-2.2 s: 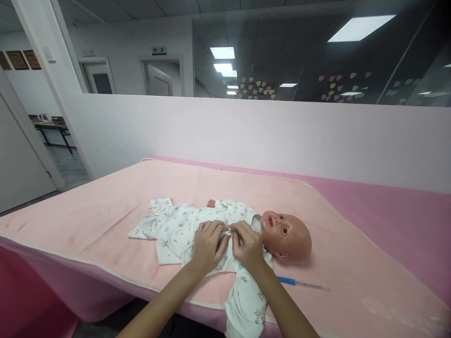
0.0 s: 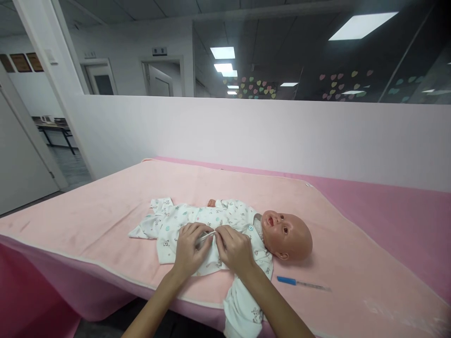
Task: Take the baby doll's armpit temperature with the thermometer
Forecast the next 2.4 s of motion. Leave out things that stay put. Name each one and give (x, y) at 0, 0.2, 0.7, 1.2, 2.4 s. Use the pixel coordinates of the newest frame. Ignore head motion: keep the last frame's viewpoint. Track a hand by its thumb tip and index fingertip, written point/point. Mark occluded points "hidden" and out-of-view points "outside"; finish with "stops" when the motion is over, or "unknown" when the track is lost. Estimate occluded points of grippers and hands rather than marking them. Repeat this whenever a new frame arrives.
left hand: (211, 236)/(214, 235) (211, 238)/(213, 236) (210, 238)/(214, 237) (211, 237)/(214, 237) (206, 240)/(207, 247)

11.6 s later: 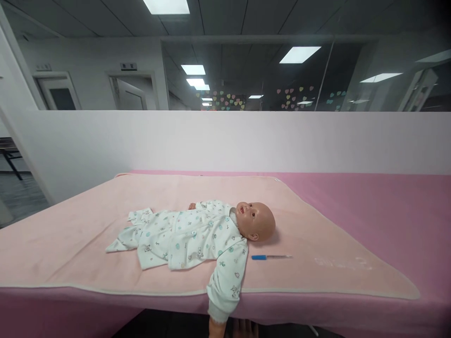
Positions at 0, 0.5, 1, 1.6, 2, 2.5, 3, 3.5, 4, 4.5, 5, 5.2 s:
blue-capped pen-like thermometer: (271, 257) (271, 257) (271, 257) (272, 252) (267, 259) (289, 192) (285, 197) (300, 205) (299, 203) (274, 230) (273, 253) (276, 259)

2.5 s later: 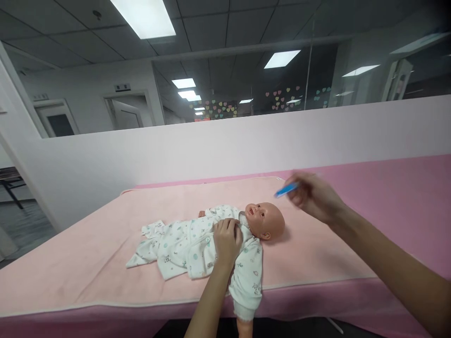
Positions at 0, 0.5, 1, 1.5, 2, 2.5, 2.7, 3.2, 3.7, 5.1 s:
blue-capped pen-like thermometer: (295, 186) (293, 190) (307, 195) (305, 193) (287, 219) (288, 244) (293, 248) stops
doll's white printed shirt: (207, 245) (207, 245) (207, 245) (207, 245) (207, 245) (207, 245) (207, 245) (215, 240) stops
left hand: (236, 226)/(240, 223) (237, 227)/(241, 224) (237, 226)/(240, 222) (237, 224)/(239, 222) (234, 226)/(241, 221) (235, 225)/(240, 222) (235, 224)/(238, 219) (217, 231)/(222, 229) (220, 231)/(223, 229) (222, 230)/(222, 226)
right hand: (268, 198)/(272, 213) (272, 196)/(277, 213) (280, 198)/(283, 223) (273, 205)/(277, 223) (287, 203)/(286, 228) (289, 233)/(288, 238) (283, 227)/(284, 223) (226, 230)/(221, 229) (228, 229)/(223, 229) (229, 228)/(225, 230)

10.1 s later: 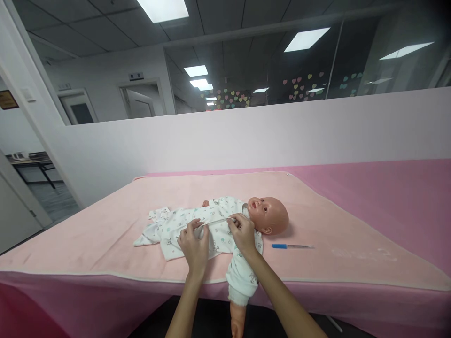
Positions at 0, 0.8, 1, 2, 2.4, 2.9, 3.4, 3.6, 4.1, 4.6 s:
blue-capped pen-like thermometer: (292, 246) (292, 246) (292, 246) (292, 246) (292, 246) (293, 245) (289, 234) (262, 213) (244, 205) (229, 198)
left hand: (205, 226)/(201, 222) (205, 227)/(202, 222) (205, 226)/(202, 223) (201, 225)/(199, 221) (209, 215)/(215, 207) (236, 216)/(238, 217) unknown
right hand: (231, 220)/(228, 223) (233, 222)/(230, 226) (233, 223)/(231, 229) (232, 221)/(230, 224) (261, 233)/(257, 225) (311, 249)/(306, 252) (308, 248)/(303, 246) (279, 219)/(272, 220) (235, 196)/(234, 192) (240, 193)/(238, 198)

